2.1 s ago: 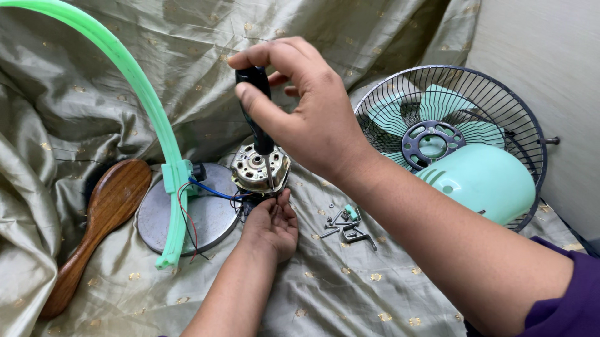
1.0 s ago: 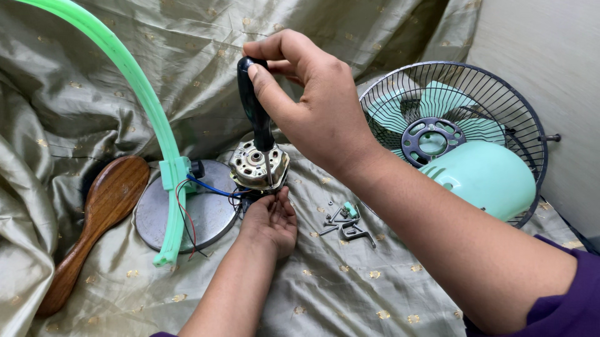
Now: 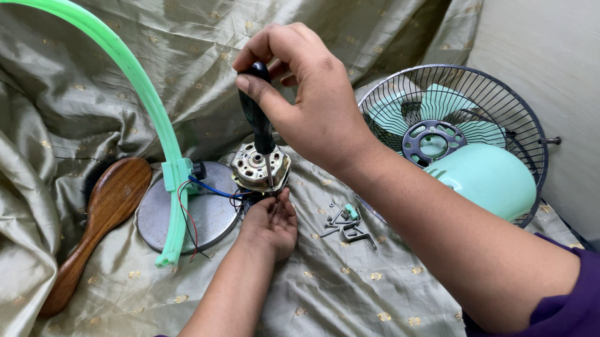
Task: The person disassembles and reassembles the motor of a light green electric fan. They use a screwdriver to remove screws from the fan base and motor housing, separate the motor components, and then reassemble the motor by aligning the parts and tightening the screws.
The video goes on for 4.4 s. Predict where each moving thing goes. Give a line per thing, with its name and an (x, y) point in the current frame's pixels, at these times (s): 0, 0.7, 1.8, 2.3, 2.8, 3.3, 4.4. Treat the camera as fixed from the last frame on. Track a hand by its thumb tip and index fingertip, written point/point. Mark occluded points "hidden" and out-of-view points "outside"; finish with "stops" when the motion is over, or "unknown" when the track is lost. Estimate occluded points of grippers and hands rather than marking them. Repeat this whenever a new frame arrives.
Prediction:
right hand: (240, 80)/(246, 63) (246, 91)/(245, 64) (238, 83)/(249, 65) (243, 85)/(244, 65) (248, 74)/(251, 54) (258, 80)/(241, 55) (237, 91)/(247, 72)

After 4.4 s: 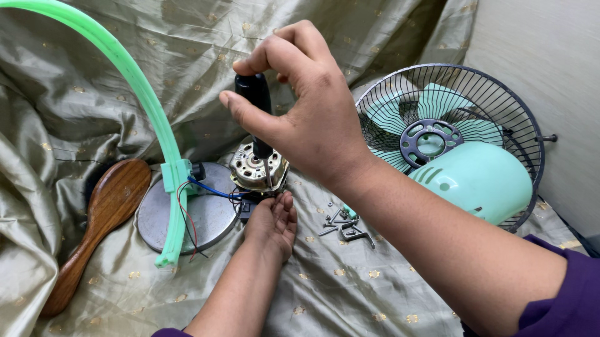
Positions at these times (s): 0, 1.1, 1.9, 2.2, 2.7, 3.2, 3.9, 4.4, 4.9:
right hand: (236, 95)/(247, 75) (250, 83)/(249, 70) (247, 83)/(246, 55) (250, 94)/(237, 66) (236, 99)/(232, 74) (239, 94)/(244, 73) (256, 89)/(229, 57) (258, 84)/(233, 60) (240, 87)/(241, 70)

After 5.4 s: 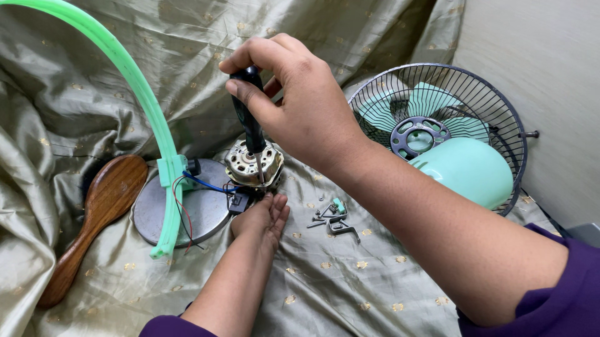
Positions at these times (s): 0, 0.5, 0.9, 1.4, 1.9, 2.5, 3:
right hand: (232, 86)/(232, 67) (235, 83)/(236, 65) (240, 83)/(241, 65) (237, 81)/(236, 64) (240, 83)/(235, 55) (248, 89)/(235, 63) (238, 81)/(209, 52)

